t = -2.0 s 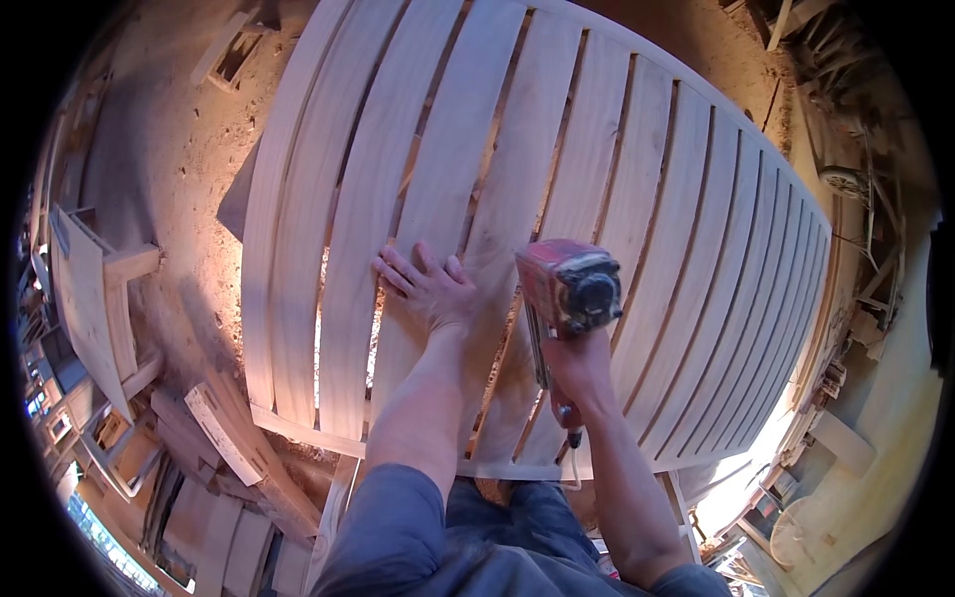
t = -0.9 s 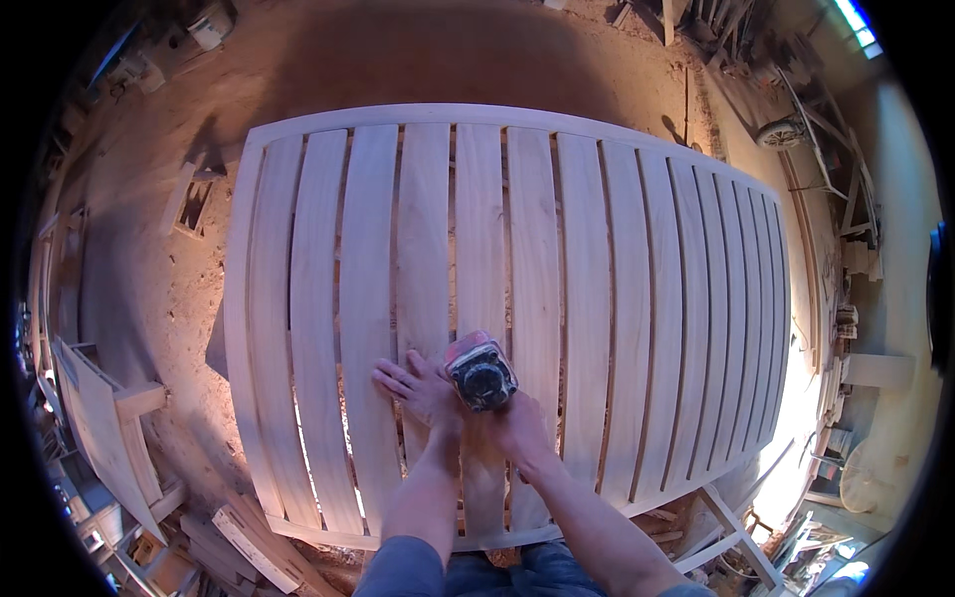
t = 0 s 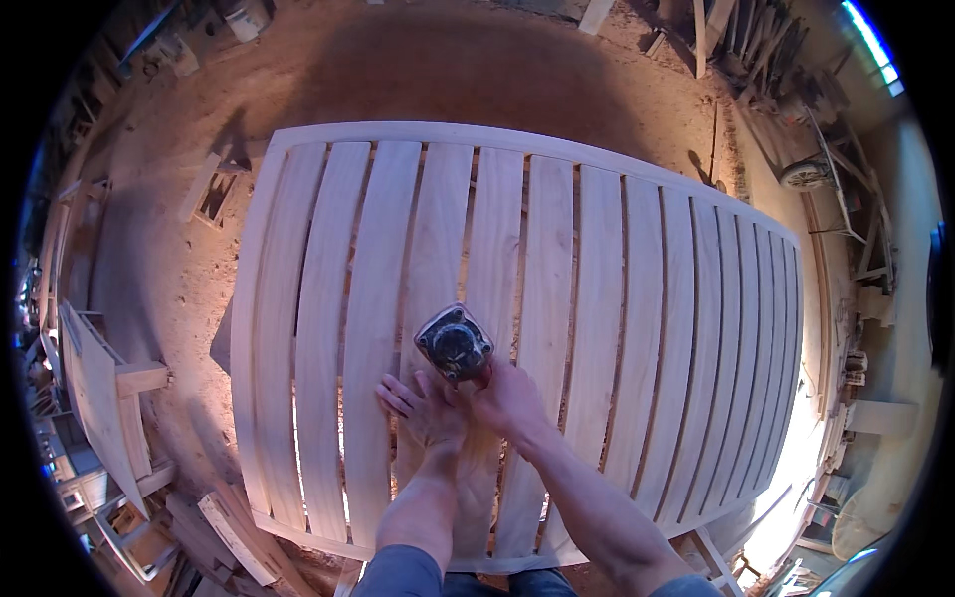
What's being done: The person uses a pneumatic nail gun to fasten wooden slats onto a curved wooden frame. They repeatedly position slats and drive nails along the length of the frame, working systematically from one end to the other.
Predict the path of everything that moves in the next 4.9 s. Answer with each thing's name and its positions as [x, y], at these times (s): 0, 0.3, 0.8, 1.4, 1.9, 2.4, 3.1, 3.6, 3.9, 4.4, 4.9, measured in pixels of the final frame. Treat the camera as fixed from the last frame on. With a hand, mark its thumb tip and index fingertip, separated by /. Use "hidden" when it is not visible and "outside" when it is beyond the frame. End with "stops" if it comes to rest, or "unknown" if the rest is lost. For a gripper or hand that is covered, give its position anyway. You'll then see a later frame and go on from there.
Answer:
red pneumatic nail gun: [455, 345] [446, 353] [522, 385] [503, 402] [527, 403] [564, 418] [552, 415] [523, 364] [544, 358] [614, 438] [579, 415]
right hand: [463, 383]/[480, 374] [459, 390]/[481, 372] [518, 431]/[523, 419] [505, 437]/[505, 435] [525, 440]/[524, 439] [557, 455]/[555, 449] [557, 446]/[557, 442] [549, 400]/[546, 388] [559, 399]/[557, 391] [597, 474]/[603, 459] [568, 452]/[568, 437]

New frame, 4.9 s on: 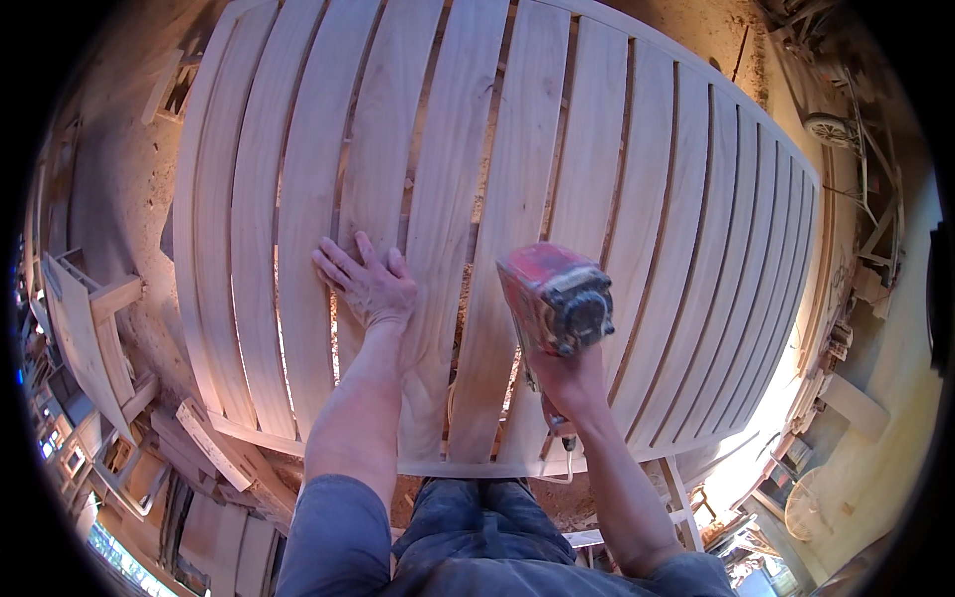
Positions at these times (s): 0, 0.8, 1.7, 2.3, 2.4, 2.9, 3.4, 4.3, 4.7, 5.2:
red pneumatic nail gun: [554, 303] [572, 299] [607, 428] [646, 345] [638, 317] [619, 293] [642, 295] [663, 408] [666, 395] [663, 304]
left hand: [391, 253]/[357, 232] [398, 253]/[363, 232] [448, 267]/[420, 243] [541, 282]/[535, 260] [543, 284]/[537, 264] [552, 291]/[547, 270] [553, 283]/[546, 264] [567, 301]/[557, 270] [565, 308]/[562, 286] [569, 308]/[556, 275]
right hand: [535, 347]/[538, 329] [552, 345]/[554, 329] [583, 460]/[590, 449] [624, 384]/[626, 364] [618, 365]/[618, 352] [604, 336]/[606, 319] [622, 342]/[619, 330] [643, 439]/[646, 426] [650, 431]/[652, 418] [654, 352]/[648, 347]

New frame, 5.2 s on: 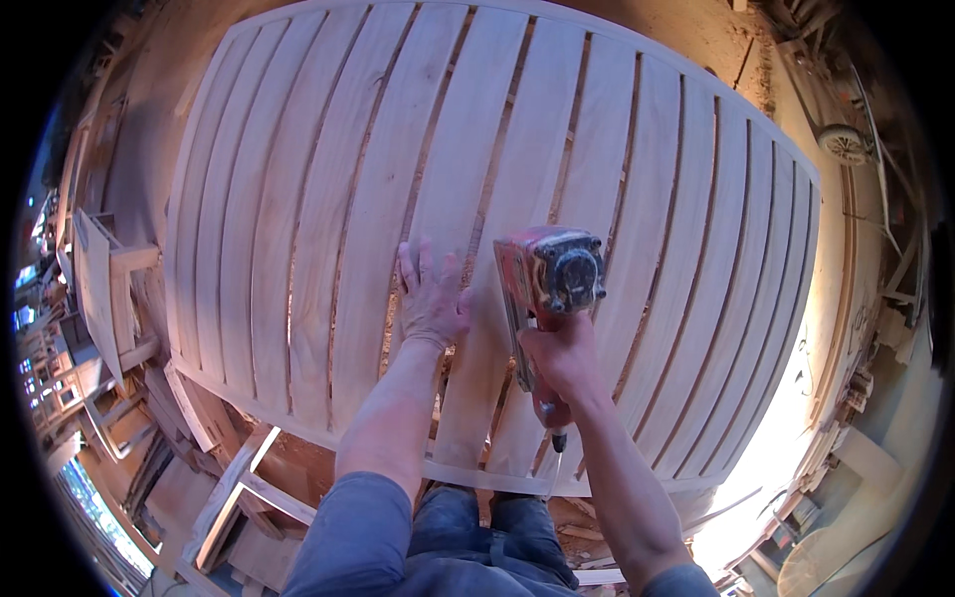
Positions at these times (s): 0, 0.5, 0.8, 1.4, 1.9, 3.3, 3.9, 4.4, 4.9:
red pneumatic nail gun: [546, 279] [566, 284] [575, 289] [615, 294] [593, 288] [631, 323] [644, 439] [654, 421] [668, 393]
left hand: [466, 291]/[450, 254] [473, 292]/[459, 255] [476, 294]/[461, 257] [472, 293]/[457, 254] [524, 311]/[513, 272] [524, 312]/[524, 288] [560, 303]/[554, 272] [581, 319]/[582, 292] [585, 322]/[587, 296]
right hand: [531, 337]/[527, 331] [540, 335]/[539, 326] [551, 339]/[551, 328] [583, 340]/[583, 330] [574, 321]/[572, 317] [596, 365]/[598, 357] [615, 466]/[621, 453] [626, 453]/[631, 435] [643, 431]/[646, 416]

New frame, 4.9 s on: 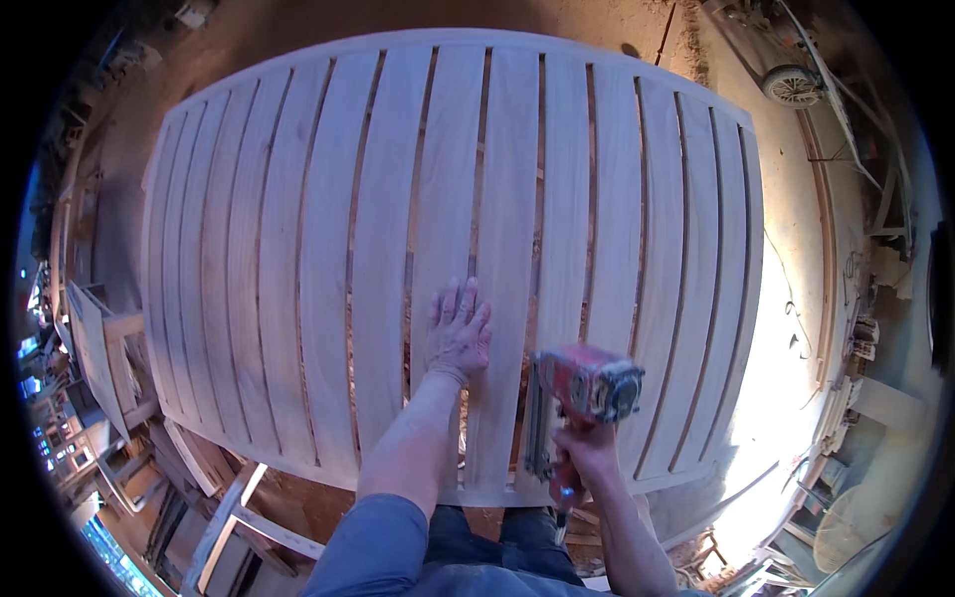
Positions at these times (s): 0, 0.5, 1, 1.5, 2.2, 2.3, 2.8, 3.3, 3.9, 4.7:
red pneumatic nail gun: [582, 393] [547, 306] [552, 302] [579, 307] [629, 361] [624, 356] [592, 325] [606, 325] [617, 382] [678, 398]
left hand: [487, 330]/[486, 304] [491, 327]/[490, 303] [498, 328]/[496, 304] [495, 326]/[495, 307] [480, 329]/[480, 303] [477, 330]/[477, 302] [476, 333]/[474, 306] [477, 332]/[476, 306] [478, 328]/[477, 301] [566, 322]/[546, 289]
right hand: [556, 436]/[560, 419] [531, 357]/[529, 342] [533, 354]/[531, 330] [555, 359]/[555, 337] [594, 404]/[600, 381] [593, 402]/[596, 383] [573, 366]/[574, 353] [580, 367]/[583, 351] [590, 425]/[593, 404] [652, 434]/[654, 413]

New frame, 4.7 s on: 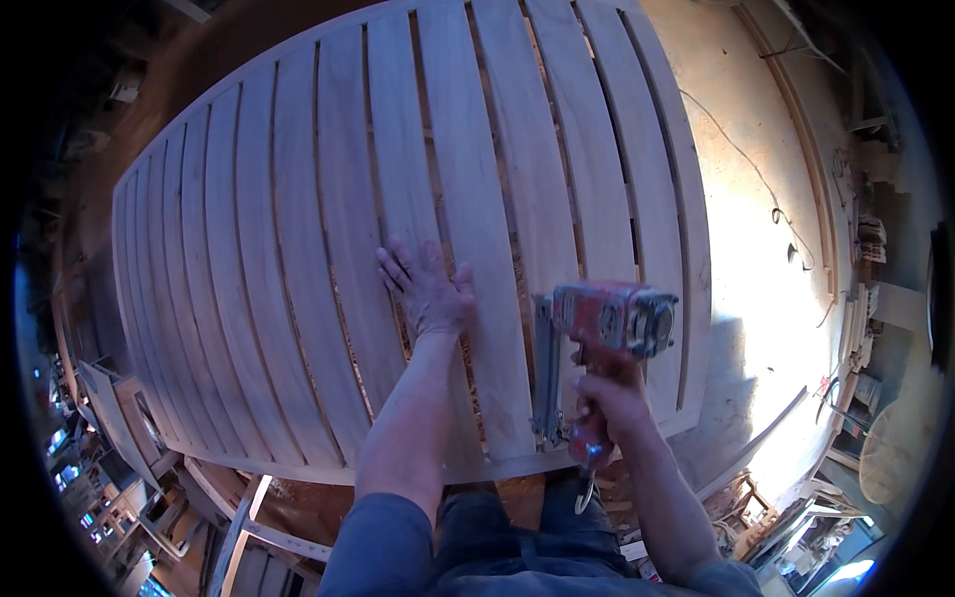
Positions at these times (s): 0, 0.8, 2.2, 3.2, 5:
red pneumatic nail gun: [604, 331] [554, 239] [594, 248] [623, 255] [696, 374]
right hand: [576, 382]/[578, 354] [539, 296]/[535, 274] [577, 303]/[575, 274] [600, 310]/[600, 282] [670, 412]/[674, 389]

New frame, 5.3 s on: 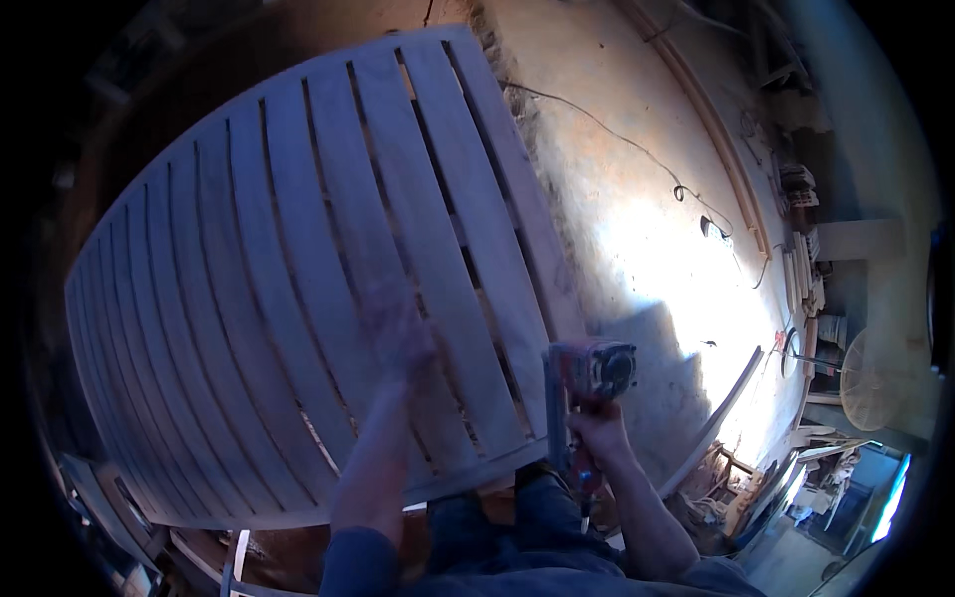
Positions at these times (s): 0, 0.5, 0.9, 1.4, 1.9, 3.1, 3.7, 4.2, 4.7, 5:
red pneumatic nail gun: [588, 379] [561, 251] [514, 234] [552, 229] [596, 329] [596, 467] [586, 461] [603, 452] [585, 459] [584, 457]
left hand: [422, 320]/[401, 286] [480, 272]/[458, 262] [477, 276]/[462, 268] [481, 277]/[465, 269] [476, 281]/[459, 272] [511, 396]/[509, 349] [514, 397]/[511, 349] [519, 397]/[516, 348] unknown
right hand: [568, 418]/[568, 398] [552, 303]/[550, 280] [510, 281]/[505, 272] [541, 277]/[537, 252] [583, 372]/[581, 351] [579, 495]/[580, 487] [566, 484]/[572, 468] [589, 487]/[591, 475] [574, 496]/[577, 494] [573, 492]/[575, 488]

